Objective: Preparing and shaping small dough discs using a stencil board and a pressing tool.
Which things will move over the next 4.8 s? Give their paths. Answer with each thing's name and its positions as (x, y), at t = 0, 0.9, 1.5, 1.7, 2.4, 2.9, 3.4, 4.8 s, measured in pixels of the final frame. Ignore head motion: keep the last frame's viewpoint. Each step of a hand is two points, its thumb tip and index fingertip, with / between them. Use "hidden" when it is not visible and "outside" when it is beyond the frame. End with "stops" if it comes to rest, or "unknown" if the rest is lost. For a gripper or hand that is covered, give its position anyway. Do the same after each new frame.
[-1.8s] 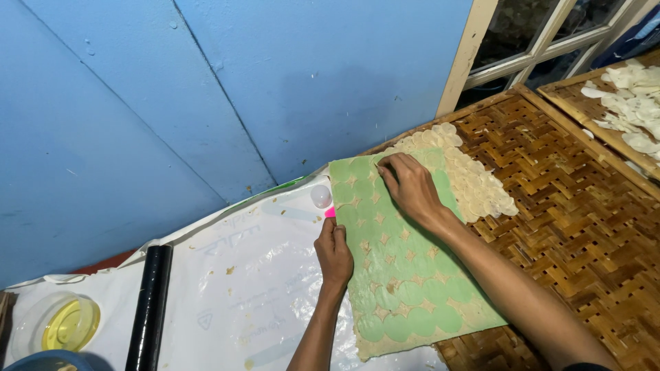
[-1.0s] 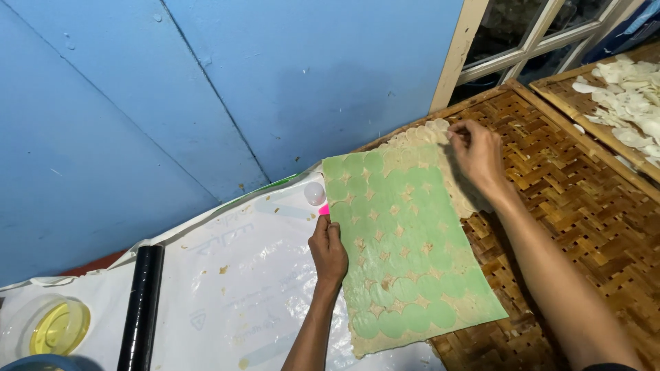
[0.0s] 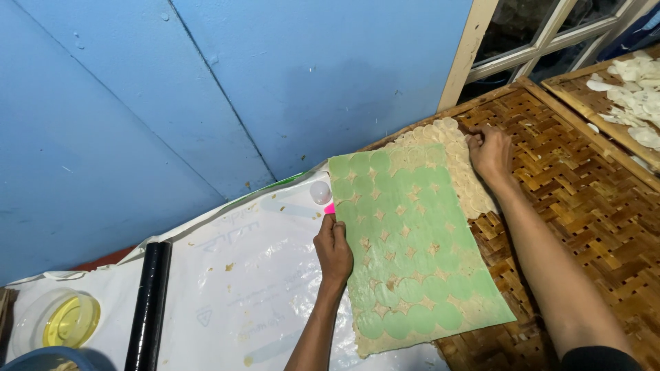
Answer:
small dough disc: (398, 160) (398, 160) (398, 160) (398, 160) (398, 156) (400, 156) (397, 156) (482, 152)
right hand: (472, 139)/(471, 133) (404, 163)/(398, 156) (399, 161)/(398, 154) (400, 159)/(398, 155) (406, 159)/(404, 153) (405, 158)/(401, 149) (402, 159)/(401, 155) (481, 156)/(480, 151)

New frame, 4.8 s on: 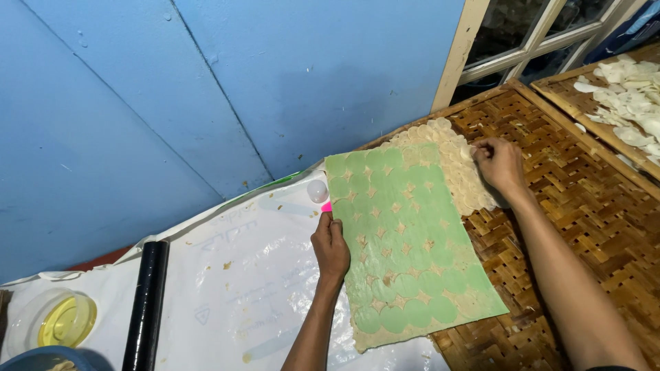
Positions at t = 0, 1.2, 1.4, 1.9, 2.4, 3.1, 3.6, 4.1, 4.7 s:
small dough disc: (410, 156) (410, 156) (410, 156) (410, 156) (410, 156) (409, 158) (409, 159) (409, 151) (487, 146)
right hand: (473, 156)/(472, 151) (420, 166)/(418, 160) (418, 165)/(417, 160) (414, 164)/(413, 162) (413, 165)/(412, 162) (413, 164)/(413, 163) (413, 167)/(411, 161) (418, 152)/(415, 147) (489, 149)/(489, 142)

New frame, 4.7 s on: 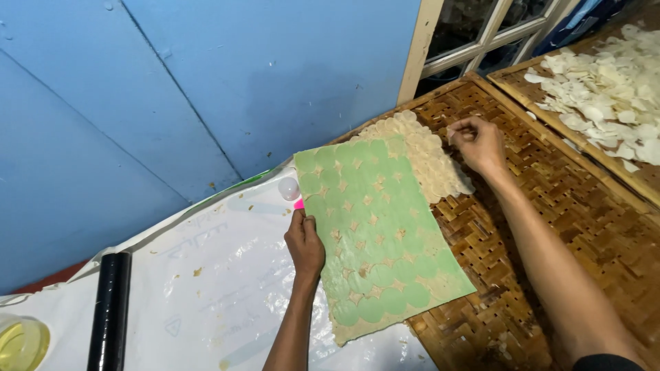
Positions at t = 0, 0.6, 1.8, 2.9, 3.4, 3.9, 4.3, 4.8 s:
right hand: (452, 138)/(452, 132) (448, 144)/(447, 138) (413, 169)/(410, 162) (398, 159)/(396, 155) (397, 154)/(395, 150) (405, 146)/(404, 150) (408, 150)/(407, 150) (408, 154)/(405, 148)

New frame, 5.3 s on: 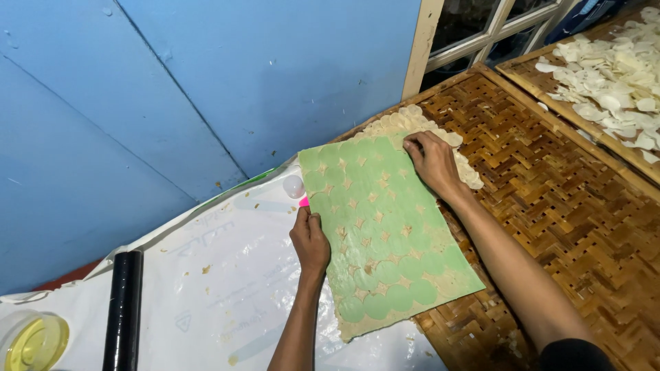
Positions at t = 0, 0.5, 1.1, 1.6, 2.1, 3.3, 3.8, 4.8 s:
green stencil board: (382, 234) (381, 233) (382, 232) (382, 232) (382, 232) (379, 231) (377, 232) (302, 289)
small dough disc: (404, 142) (397, 147) (399, 144) (420, 127) (455, 153) hidden hidden hidden
left hand: (315, 214)/(323, 219) (314, 214)/(323, 218) (316, 213)/(323, 217) (315, 214)/(323, 217) (315, 213)/(324, 218) (316, 213)/(324, 218) (317, 213)/(323, 217) (231, 274)/(242, 276)
right hand: (406, 145)/(405, 143) (398, 152)/(399, 147) (399, 147)/(401, 143) (417, 128)/(419, 124) (455, 156)/(457, 150) (453, 155)/(461, 144) (445, 235)/(450, 220) (381, 324)/(387, 303)

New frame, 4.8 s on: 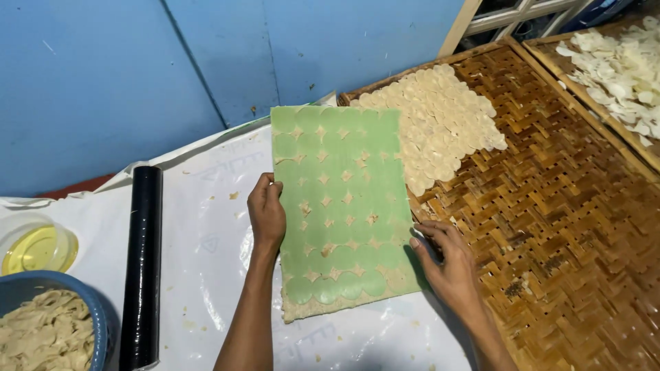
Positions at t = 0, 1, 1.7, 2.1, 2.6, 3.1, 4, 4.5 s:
green stencil board: (342, 208) (298, 201) (305, 197) (310, 198) (311, 201) (327, 217) (330, 215) (177, 271)
small dough disc: hidden (366, 262) (370, 262) (375, 260) (382, 261) (468, 151) hidden hidden
left hand: (276, 186)/(286, 190) (231, 194)/(239, 195) (237, 190)/(245, 188) (243, 191)/(253, 189) (244, 189)/(255, 189) (266, 192)/(275, 190) (263, 193)/(274, 189) (47, 332)/(53, 319)
right hand: (413, 244)/(417, 229) (375, 262)/(368, 256) (374, 258)/(375, 258) (371, 266)/(375, 259) (389, 261)/(384, 255) (470, 152)/(470, 148) (487, 122)/(493, 115) (353, 183)/(352, 173)

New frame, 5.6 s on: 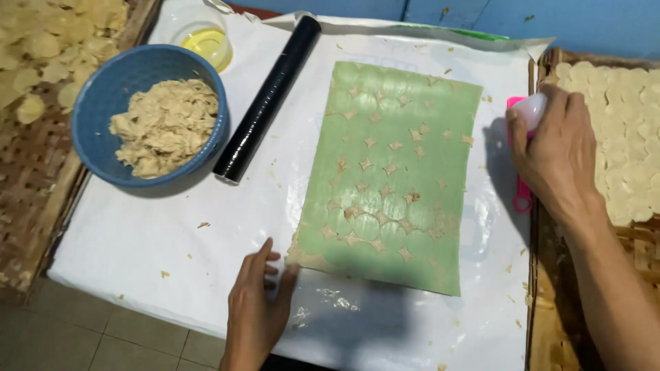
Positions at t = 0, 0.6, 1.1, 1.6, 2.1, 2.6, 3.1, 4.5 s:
green stencil board: (390, 173) (392, 165) (392, 163) (398, 159) stops
small translucent round cutter cup: (529, 110) (481, 248) (449, 240) (396, 257) (393, 236) (348, 231) (433, 242) (401, 225)
clump of dough scraps: hidden hidden hidden (383, 260) (356, 242) (331, 236) (395, 184) (398, 187)
left hand: (295, 272)/(271, 244) (331, 278)/(307, 243) (335, 277)/(310, 241) (342, 268)/(316, 233) (341, 274)/(324, 230) (346, 266)/(330, 242) (358, 222)/(380, 178) (334, 255)/(327, 266)
right hand: (517, 113)/(547, 86) (474, 265)/(479, 228) (443, 256)/(452, 224) (389, 277)/(396, 238) (393, 251)/(399, 216) (345, 244)/(353, 211) (429, 256)/(442, 221) (388, 235)/(412, 212)

